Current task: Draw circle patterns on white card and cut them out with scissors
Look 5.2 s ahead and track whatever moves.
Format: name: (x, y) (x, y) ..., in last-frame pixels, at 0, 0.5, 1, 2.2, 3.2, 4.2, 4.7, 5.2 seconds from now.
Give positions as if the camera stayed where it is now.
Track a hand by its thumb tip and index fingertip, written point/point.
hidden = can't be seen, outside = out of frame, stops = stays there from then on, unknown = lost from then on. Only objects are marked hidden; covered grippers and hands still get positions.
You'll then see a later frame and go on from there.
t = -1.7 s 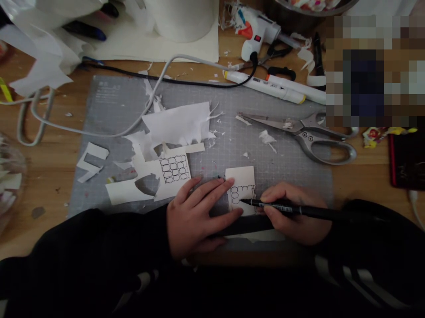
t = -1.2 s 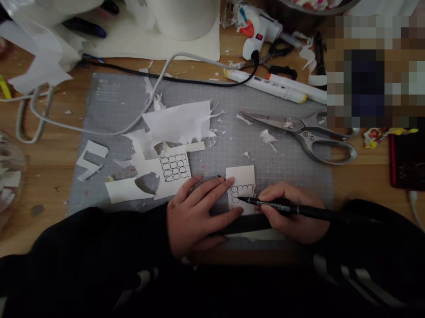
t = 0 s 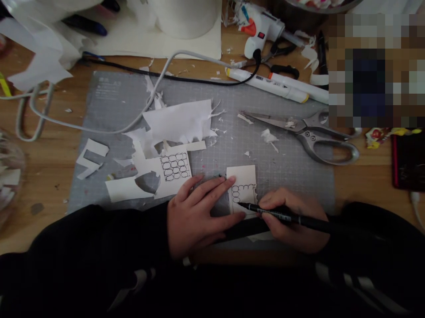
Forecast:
black pen: (300, 220) (298, 222) (298, 222) (306, 215) (309, 206) stops
right hand: (264, 212)/(264, 214) (258, 215)/(260, 215) (261, 217)/(260, 220) (265, 210)/(266, 214) (269, 201)/(270, 202) (268, 200)/(269, 203) (270, 200)/(271, 202) (267, 201)/(268, 201)

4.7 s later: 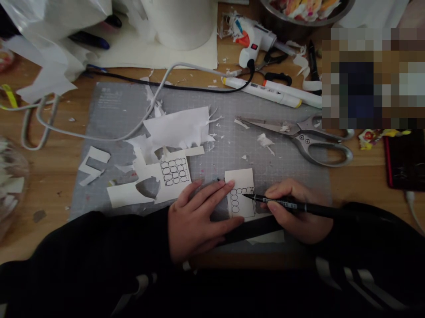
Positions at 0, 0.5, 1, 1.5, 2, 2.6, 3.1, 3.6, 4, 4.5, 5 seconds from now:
black pen: (305, 208) (304, 209) (301, 211) (306, 209) (306, 206) (306, 206) (306, 204) (307, 206) (310, 203) stops
right hand: (267, 202)/(268, 204) (264, 204)/(265, 203) (262, 206)/(263, 207) (268, 204)/(269, 209) (266, 202)/(267, 205) (266, 201)/(267, 203) (267, 200)/(266, 203) (268, 201)/(269, 204) (270, 199)/(272, 204) (274, 197)/(276, 202) (272, 197)/(276, 202)

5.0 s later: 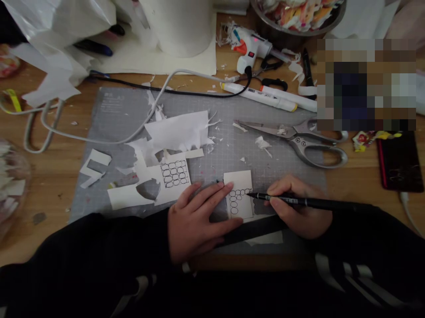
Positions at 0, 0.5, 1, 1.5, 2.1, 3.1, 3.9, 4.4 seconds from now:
black pen: (309, 202) (314, 200) (310, 205) (306, 206) (309, 204) (314, 201) (319, 199) (304, 215)
right hand: (270, 198)/(273, 203) (271, 196)/(274, 202) (270, 199)/(273, 204) (266, 200)/(268, 203) (269, 201)/(272, 207) (270, 198)/(274, 203) (274, 194)/(279, 202) (266, 210)/(268, 214)

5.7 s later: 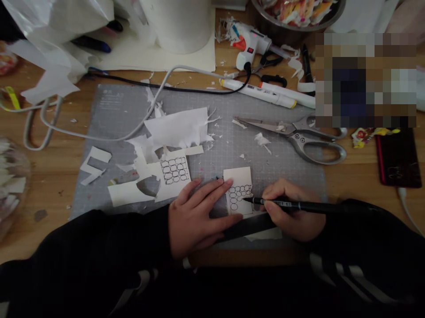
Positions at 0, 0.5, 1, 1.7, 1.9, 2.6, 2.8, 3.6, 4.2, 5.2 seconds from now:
black pen: (304, 206) (304, 205) (303, 210) (307, 206) (308, 204) (305, 204) (307, 203) (314, 196) (313, 195) (316, 192)
right hand: (265, 202)/(270, 208) (264, 202)/(266, 207) (263, 207)/(267, 211) (267, 201)/(270, 205) (269, 199)/(273, 205) (266, 201)/(270, 206) (266, 201)/(272, 207) (272, 194)/(276, 202) (270, 195)/(276, 202) (271, 191)/(279, 200)

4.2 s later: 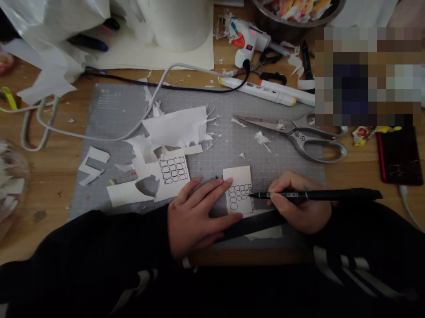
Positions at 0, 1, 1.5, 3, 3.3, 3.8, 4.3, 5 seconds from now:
black pen: (313, 194) (317, 191) (303, 210) (305, 203) (306, 203) (308, 202) (307, 202) (311, 193)
right hand: (270, 194)/(276, 201) (271, 191)/(279, 199) (262, 207)/(266, 211) (264, 202)/(269, 208) (266, 202)/(271, 208) (266, 201)/(272, 207) (265, 204)/(273, 211) (268, 196)/(275, 205)

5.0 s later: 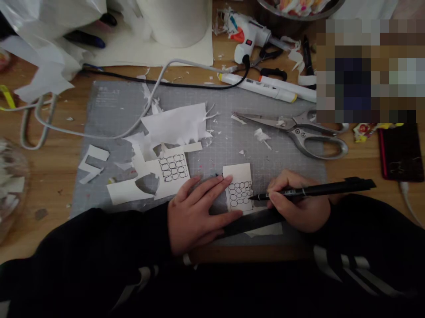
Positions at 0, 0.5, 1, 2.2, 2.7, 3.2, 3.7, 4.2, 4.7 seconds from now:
black pen: (311, 190) (313, 188) (311, 190) (311, 178) (271, 162) stops
small white card with drawn circles: (238, 187) (238, 187) (238, 187) (238, 187) (238, 187) (238, 187) (242, 196) (225, 157) (224, 155)
silver scissors: (294, 129) (294, 129) (294, 129) (294, 129) (294, 129) (294, 129) (309, 136) (317, 141) (317, 141)
left hand: (226, 225)/(240, 214) (225, 226)/(240, 214) (226, 226)/(240, 214) (227, 228)/(241, 215) (224, 242)/(238, 193) (235, 194)/(244, 162) (228, 189)/(237, 186) (207, 150)/(226, 147) (226, 148)/(234, 128)
right hand: (268, 193)/(275, 203) (273, 191)/(280, 200) (271, 194)/(279, 204) (278, 171)/(273, 167) (295, 149)/(280, 136) (329, 146)/(317, 126) (324, 148)/(322, 137) (344, 130)/(336, 112) (396, 103)/(377, 83)

